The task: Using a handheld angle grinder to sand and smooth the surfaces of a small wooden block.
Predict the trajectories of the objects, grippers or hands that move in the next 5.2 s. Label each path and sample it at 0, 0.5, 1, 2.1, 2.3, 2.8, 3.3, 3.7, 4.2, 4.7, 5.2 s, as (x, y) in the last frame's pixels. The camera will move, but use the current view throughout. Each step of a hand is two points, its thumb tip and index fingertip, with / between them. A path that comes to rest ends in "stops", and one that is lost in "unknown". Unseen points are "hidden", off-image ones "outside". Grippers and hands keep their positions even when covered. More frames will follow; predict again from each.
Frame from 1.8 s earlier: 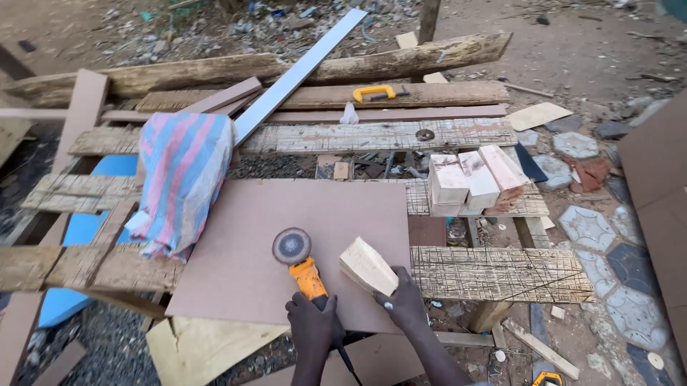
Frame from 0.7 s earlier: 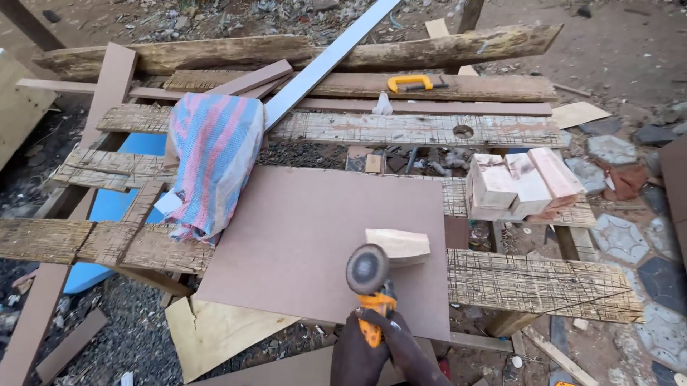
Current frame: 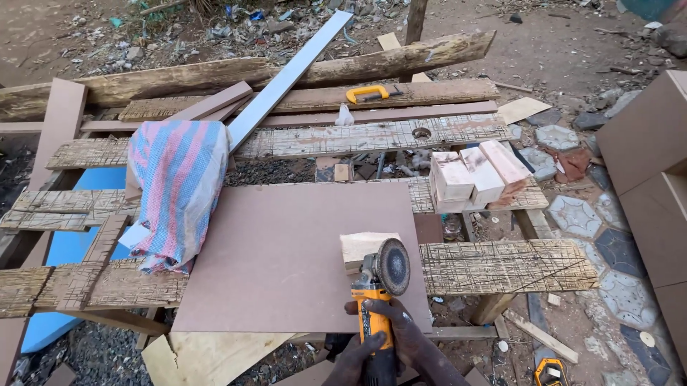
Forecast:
orange angle grinder: (374, 311) (375, 283) (381, 265) (421, 265) (416, 258) (412, 255) (410, 259) (384, 287) (366, 287) (355, 271) (359, 267)
small tapered wooden block: (362, 250) (362, 250) (362, 250) (362, 250) (362, 250) (362, 250) (362, 250) (362, 250) (362, 250) (375, 254) (376, 256)
left hand: (379, 335)/(391, 337) (395, 321)/(367, 307) (402, 320)/(372, 326) (447, 318)/(423, 314) (445, 312)/(423, 311) (444, 308)/(421, 309) (447, 314)/(421, 315) (391, 339)/(380, 318) (391, 310)/(367, 317) (378, 289)/(353, 298) (381, 287)/(355, 294)
right hand: (372, 304)/(358, 293) (365, 296)/(359, 301) (383, 276)/(390, 260) (417, 279)/(430, 266) (401, 296)/(402, 259) (412, 272)/(419, 260) (406, 266)/(413, 259) (395, 313)/(378, 303) (405, 324)/(385, 309) (383, 270)/(386, 247) (382, 271)/(386, 248)

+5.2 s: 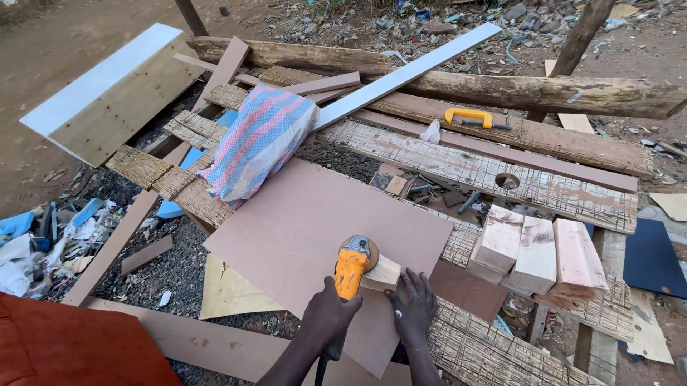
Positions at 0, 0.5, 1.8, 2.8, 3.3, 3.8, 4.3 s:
orange angle grinder: (350, 271) (363, 274) (364, 283) (367, 283) (363, 281) (309, 273) (318, 261)
small tapered wooden block: (378, 272) (371, 267) (364, 264) (358, 262) (357, 262) (365, 263) (366, 263)
left hand: (358, 300)/(336, 293) (368, 304)/(346, 293) (368, 316)/(343, 295) (372, 315)/(348, 297) (368, 313)/(347, 296) (319, 298)/(299, 296) (325, 287)/(305, 284)

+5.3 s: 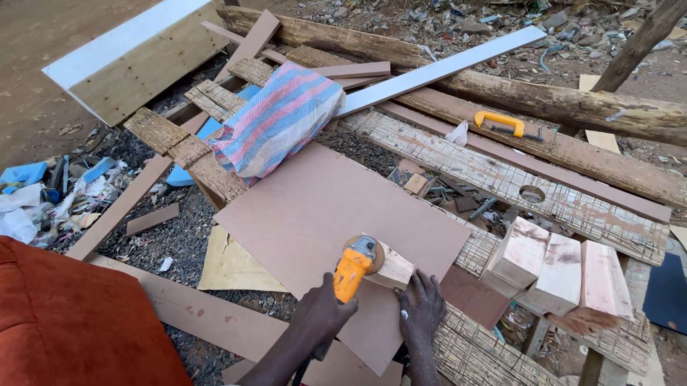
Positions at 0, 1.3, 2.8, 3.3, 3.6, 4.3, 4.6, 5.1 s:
orange angle grinder: (351, 272) (344, 259) (341, 263) (364, 279) (349, 268) (357, 269) (363, 267) (363, 272)
left hand: (353, 303)/(331, 285) (346, 290)/(325, 270) (344, 297)/(323, 280) (363, 315)/(346, 297) (347, 302)/(329, 288) (352, 304)/(335, 287) (358, 303)/(341, 283) (355, 307)/(340, 288)
right hand: (395, 289)/(414, 273) (395, 289)/(413, 272) (394, 289)/(413, 271) (393, 300)/(410, 281) stops

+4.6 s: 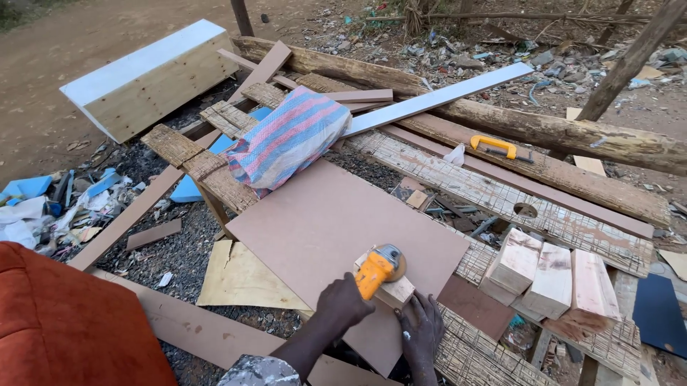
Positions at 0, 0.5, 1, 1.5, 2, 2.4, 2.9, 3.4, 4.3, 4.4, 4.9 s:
orange angle grinder: (372, 273) (373, 278) (367, 292) (363, 293) (317, 271) (332, 275) (340, 276) (348, 266) (380, 296) (371, 298) (325, 278)
small tapered wooden block: (389, 283) (384, 278) (386, 277) (385, 275) (386, 278) (386, 278) (386, 279) (384, 280) (378, 273) (379, 274) (384, 279)
left hand: (367, 308)/(351, 289) (365, 312)/(350, 294) (356, 327)/(344, 309) (356, 327)/(342, 310) (319, 300)/(303, 290) (335, 306)/(317, 294) (338, 308)/(322, 295) (348, 296)/(331, 283) (369, 331)/(357, 314) (361, 335)/(346, 313) (325, 308)/(310, 298)

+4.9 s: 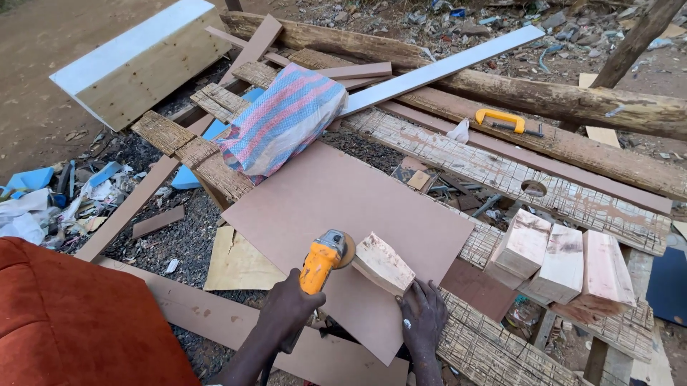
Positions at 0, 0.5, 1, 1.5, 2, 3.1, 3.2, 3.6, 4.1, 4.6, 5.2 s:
orange angle grinder: (319, 267) (338, 276) (361, 287) (372, 291) (343, 254) (390, 277) (387, 282) (348, 249) (356, 264) (316, 275) (342, 272)
small tapered wooden block: (382, 264) (386, 265) (382, 263) (379, 260) (384, 265) (379, 261) (379, 260) (385, 266) (390, 269) (395, 265) (389, 280)
left hand: (320, 299)/(304, 288) (335, 312)/(320, 295) (351, 325)/(337, 304) (361, 328)/(348, 308) (345, 286)/(327, 274) (382, 313)/(366, 293) (380, 319)/(362, 298) (348, 280)/(332, 269) (355, 297)/(338, 282) (322, 305)/(306, 296) (339, 303)/(324, 289)
right hand: (398, 299)/(414, 284) (399, 299)/(414, 282) (400, 300)/(413, 281) (398, 299)/(413, 281) (398, 298)/(413, 282) (401, 299)/(416, 283) (401, 299)/(416, 283) (401, 299)/(416, 283) (399, 298)/(415, 280) (405, 294)/(425, 274) (391, 316)/(423, 280)

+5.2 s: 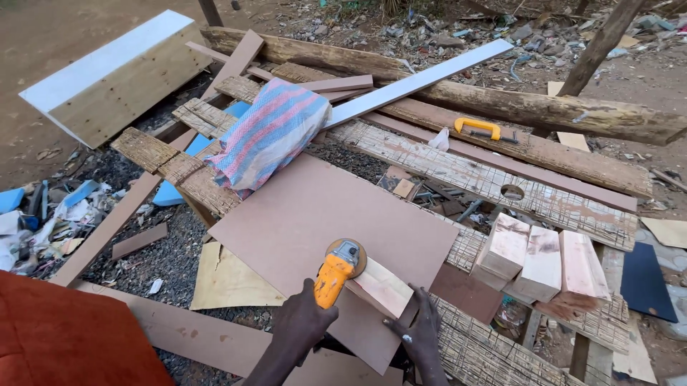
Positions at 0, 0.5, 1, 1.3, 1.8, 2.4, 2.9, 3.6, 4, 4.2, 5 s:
orange angle grinder: (332, 279) (375, 282) (368, 288) (357, 289) (357, 291) (381, 281) (341, 294) (276, 290) (303, 302) (322, 279) (385, 282)
left hand: (329, 310)/(314, 296) (367, 317)/(353, 295) (357, 322)/(345, 301) (349, 325)/(333, 300) (353, 326)/(334, 301) (373, 315)/(357, 292) (337, 330)/(321, 308) (291, 319)/(270, 318) (311, 337)/(295, 322) (328, 310)/(309, 297) (386, 311)/(361, 285)
right hand: (382, 322)/(413, 285) (387, 315)/(418, 284) (386, 313)/(415, 285) (389, 315)/(417, 286) (390, 319)/(418, 288) (394, 318)/(414, 285) (390, 321)/(414, 288) (388, 312)/(413, 284) (404, 296)/(409, 318) (384, 319)/(417, 283) (396, 312)/(416, 289)

